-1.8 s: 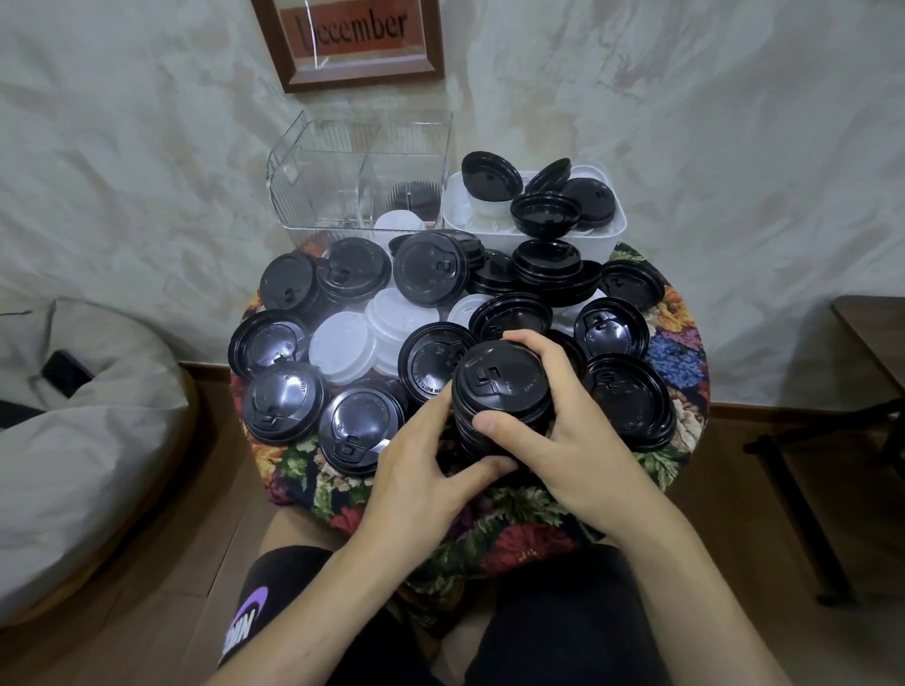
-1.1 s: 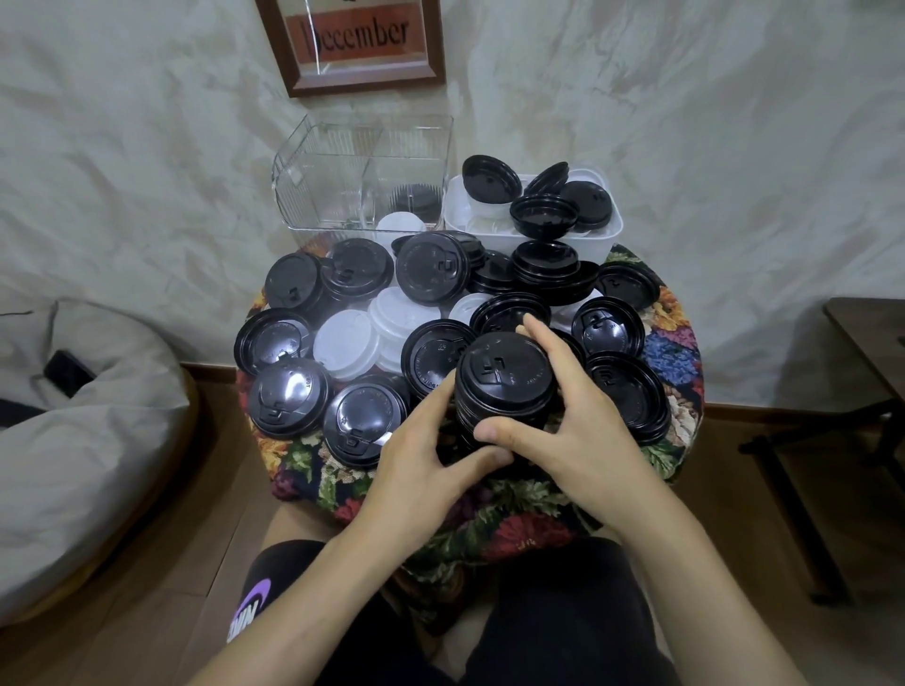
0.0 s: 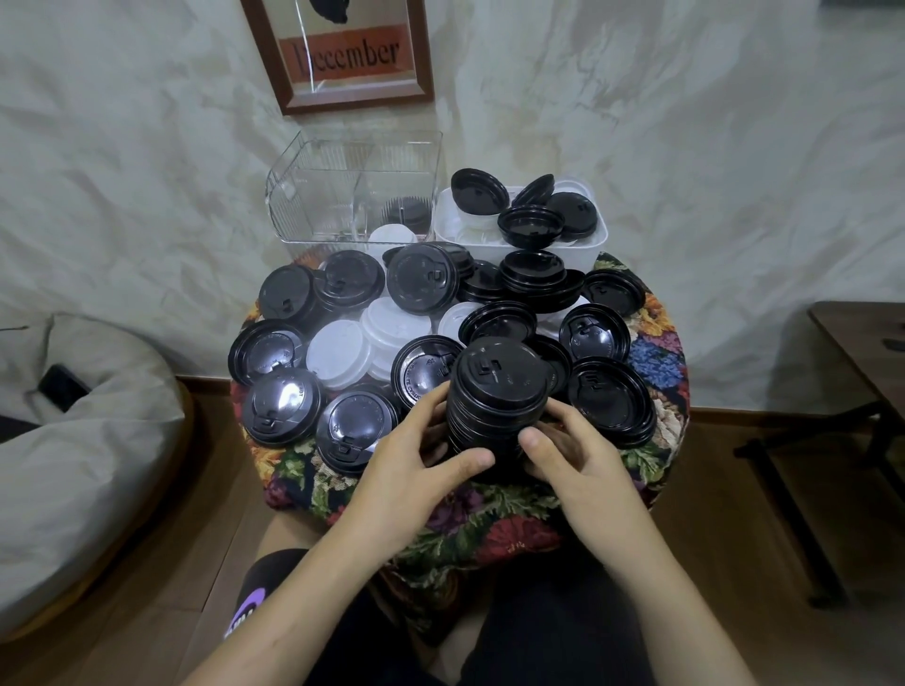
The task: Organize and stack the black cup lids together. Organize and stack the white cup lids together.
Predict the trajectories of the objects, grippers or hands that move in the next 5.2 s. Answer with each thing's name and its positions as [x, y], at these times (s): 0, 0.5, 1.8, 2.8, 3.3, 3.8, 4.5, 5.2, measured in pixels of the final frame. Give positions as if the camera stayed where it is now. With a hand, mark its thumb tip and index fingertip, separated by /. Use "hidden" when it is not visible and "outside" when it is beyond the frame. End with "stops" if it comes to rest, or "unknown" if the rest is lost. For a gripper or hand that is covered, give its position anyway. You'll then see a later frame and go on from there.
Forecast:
tall stack of black cup lids: [496, 402] [496, 404] [612, 309] [702, 307] [669, 315] [669, 313] [668, 317] [664, 322]
left hand: [490, 457]/[466, 384] [491, 463]/[467, 391] [597, 375]/[565, 294] [686, 349]/[655, 302] [659, 353]/[629, 310] [654, 349]/[632, 303] [635, 356]/[620, 317] [577, 405]/[570, 359]
right hand: [521, 432]/[521, 392] [523, 434]/[522, 393] [650, 327]/[633, 299] [734, 318]/[716, 308] [698, 322]/[681, 313] [687, 313]/[679, 302] [664, 354]/[677, 310] [654, 421]/[668, 375]

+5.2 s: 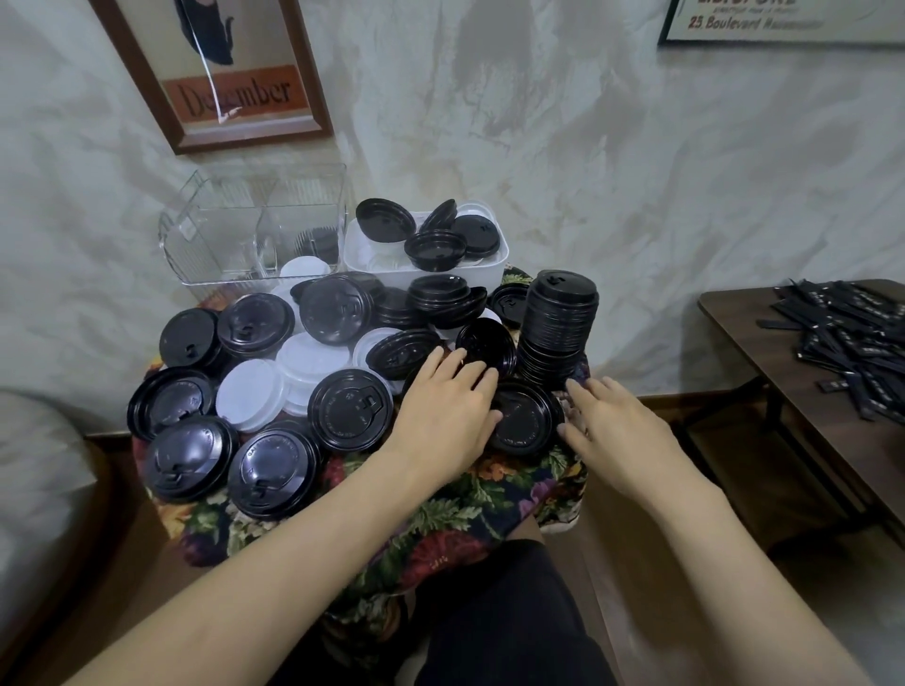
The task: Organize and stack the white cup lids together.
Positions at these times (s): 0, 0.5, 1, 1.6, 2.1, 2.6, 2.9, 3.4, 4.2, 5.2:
black cup lid: [518, 420] [470, 459] [446, 488] [431, 484] [428, 480] [428, 496] [429, 502] [426, 516] hidden hidden
black cup lid: hidden [504, 409] [504, 409] [504, 409] [504, 409] [503, 410] [509, 412] [423, 495] [422, 505] [427, 495]
black cup lid: hidden [401, 441] [401, 441] [401, 441] [401, 441] [401, 441] [401, 441] [401, 441] [443, 425] [466, 423]
left hand: [490, 415]/[480, 372] [444, 450]/[430, 402] [424, 465]/[412, 415] [411, 506]/[415, 481] [394, 498]/[392, 488] [413, 488]/[409, 442] [416, 495]/[416, 448] [419, 486]/[418, 447] [414, 489]/[424, 450] [426, 489]/[420, 437]
right hand: [559, 421]/[569, 376] [503, 460]/[480, 381] [481, 485]/[448, 423] [466, 496]/[445, 472] [476, 473]/[464, 442] [500, 441]/[501, 413] [500, 430]/[519, 391] [433, 541]/[427, 461] [486, 436]/[479, 430] [477, 446]/[494, 389]

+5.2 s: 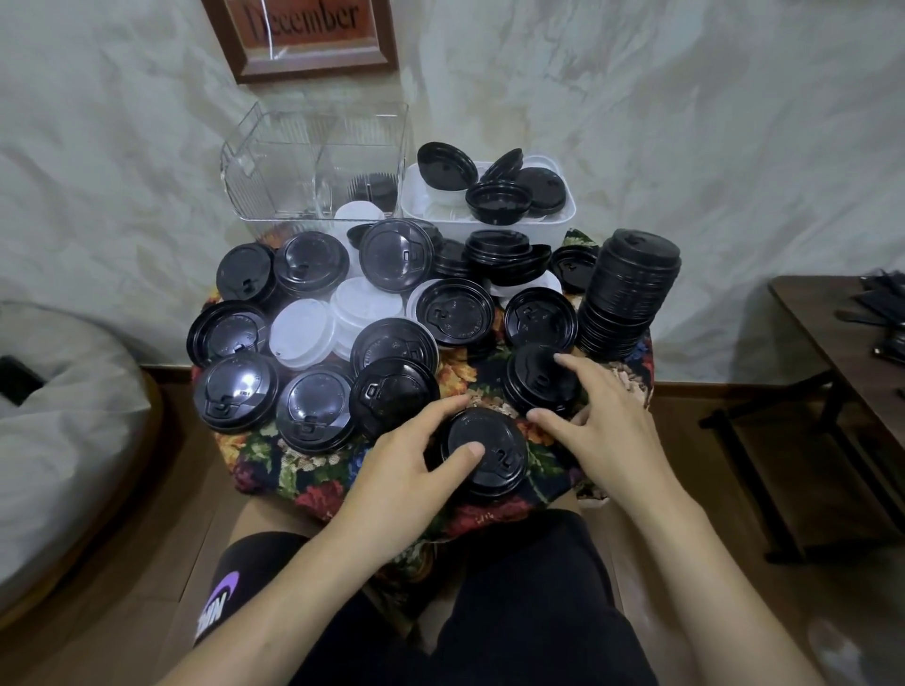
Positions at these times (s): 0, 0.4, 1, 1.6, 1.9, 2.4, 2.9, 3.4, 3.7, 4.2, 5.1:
black cup lid: [543, 378] [537, 372] [490, 449] [485, 447] [484, 447] [488, 448] [488, 453] [488, 454] [489, 457] [485, 448] hidden
black cup lid: hidden hidden [538, 380] [538, 380] [538, 380] [538, 380] [538, 380] [538, 380] [538, 382] [532, 379] [491, 426]
left hand: [480, 445]/[476, 392] [491, 495]/[469, 396] [494, 499]/[448, 380] [481, 495]/[453, 398] [486, 495]/[456, 403] [485, 485]/[464, 407] [485, 482]/[464, 409] [491, 481]/[467, 406] [493, 480]/[470, 407] [491, 475]/[457, 392] [488, 479]/[460, 386]
right hand: [531, 409]/[553, 353] [537, 411]/[549, 357] [497, 489]/[493, 417] [491, 482]/[500, 402] [489, 486]/[502, 398] [492, 492]/[505, 400] [493, 491]/[510, 400] [496, 477]/[500, 410] [550, 407]/[545, 388] [528, 408]/[538, 365] [500, 459]/[481, 423]

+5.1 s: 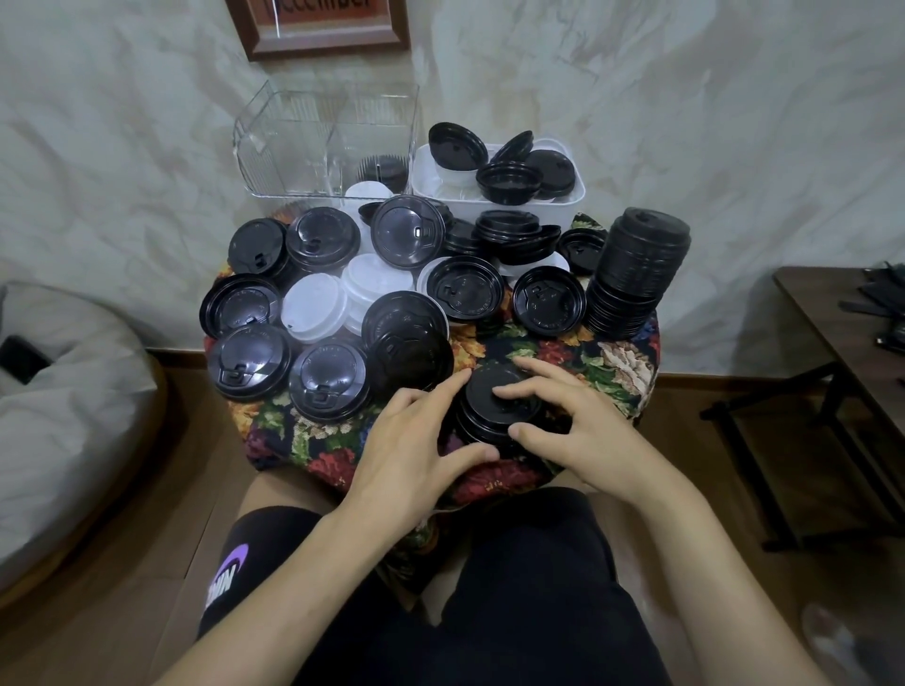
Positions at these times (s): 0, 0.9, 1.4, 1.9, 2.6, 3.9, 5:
black cup lid: [412, 362] [412, 362] [412, 362] [412, 362] [412, 378] [491, 389] [498, 398]
left hand: [498, 448]/[470, 358] [494, 445]/[467, 358] [497, 448]/[465, 366] [489, 433]/[457, 365] [436, 415]/[439, 390] [484, 391]/[464, 355] [495, 423]/[487, 356]
right hand: [510, 428]/[491, 393] [511, 425]/[499, 367] [501, 435]/[505, 357] [500, 436]/[506, 356] [497, 439]/[508, 367] [496, 441]/[519, 348] [493, 451]/[520, 345]

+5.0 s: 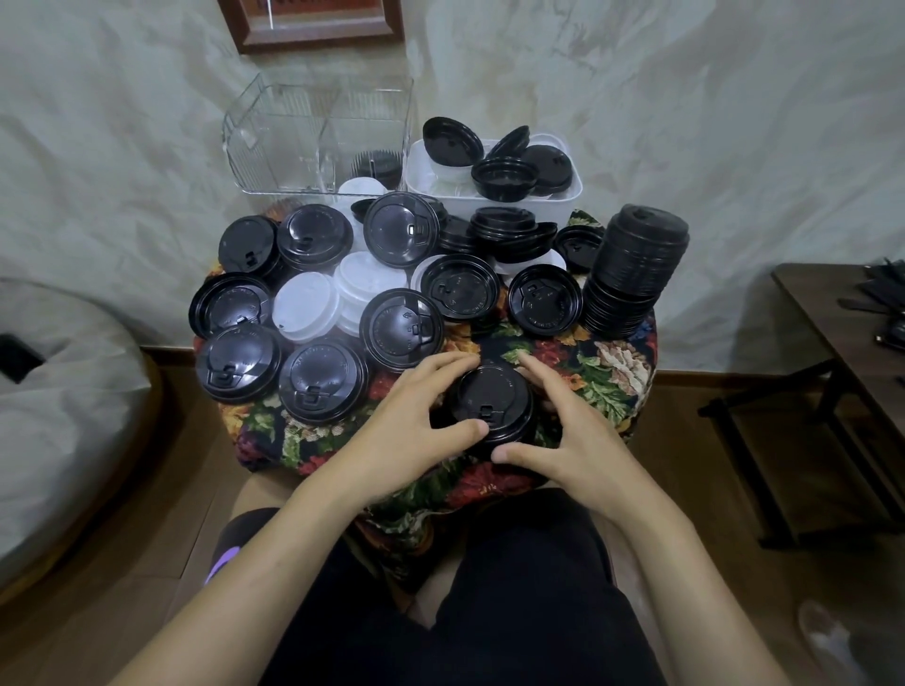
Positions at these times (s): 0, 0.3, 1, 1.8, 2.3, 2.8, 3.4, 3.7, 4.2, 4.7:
black cup lid: [491, 400] [494, 401] [497, 401] [495, 402] [469, 388] [512, 361] [471, 386] stops
left hand: [488, 426]/[481, 356] [475, 421]/[488, 357] [497, 422]/[481, 352] [495, 454]/[476, 345] [469, 442]/[430, 343] [471, 431]/[431, 343] [474, 435]/[433, 345] [467, 431]/[435, 346] [465, 417]/[439, 352] [459, 421]/[441, 357]
right hand: [486, 454]/[515, 346] [492, 445]/[516, 351] [495, 444]/[512, 365] [497, 443]/[511, 368] [468, 429]/[484, 343] [509, 373]/[522, 331] [477, 413]/[481, 351] [471, 420]/[484, 349] [473, 433]/[485, 351] [471, 431]/[485, 349]

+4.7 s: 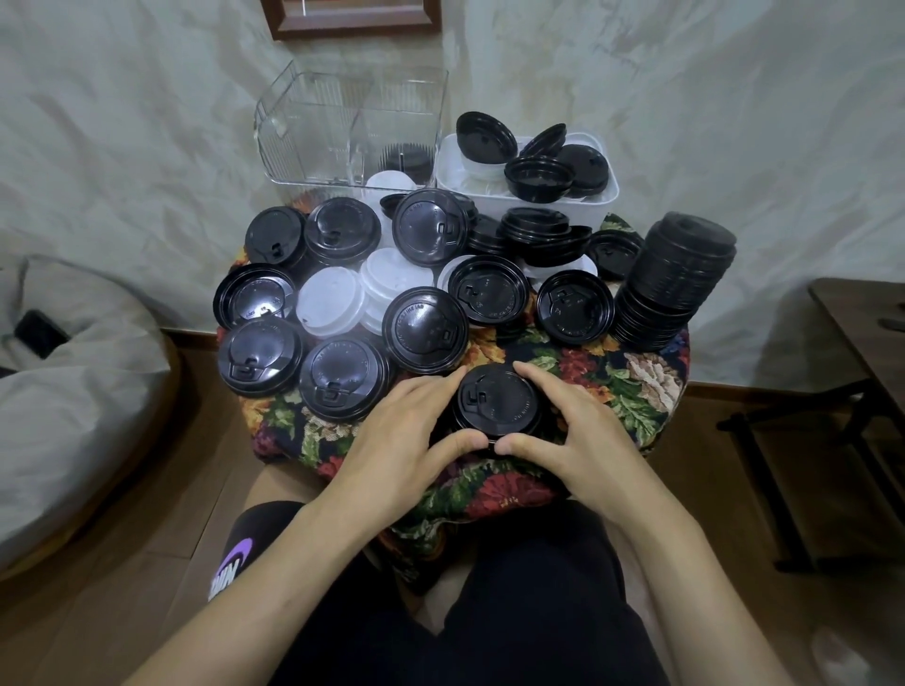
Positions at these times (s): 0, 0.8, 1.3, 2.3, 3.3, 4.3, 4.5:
black cup lid: [574, 307] [573, 308] [561, 313] [556, 354] [499, 390] [484, 396] [483, 396]
left hand: [484, 431]/[466, 361] [495, 434]/[463, 351] [495, 430]/[466, 354] [498, 431]/[464, 350] [497, 441]/[465, 344] [487, 452]/[446, 344] [484, 452]/[443, 345]
right hand: [495, 441]/[513, 356] [556, 348]/[554, 322] [597, 335]/[584, 334] [553, 373]/[565, 345] [490, 426]/[498, 366] [484, 432]/[500, 352] [482, 430]/[500, 351]

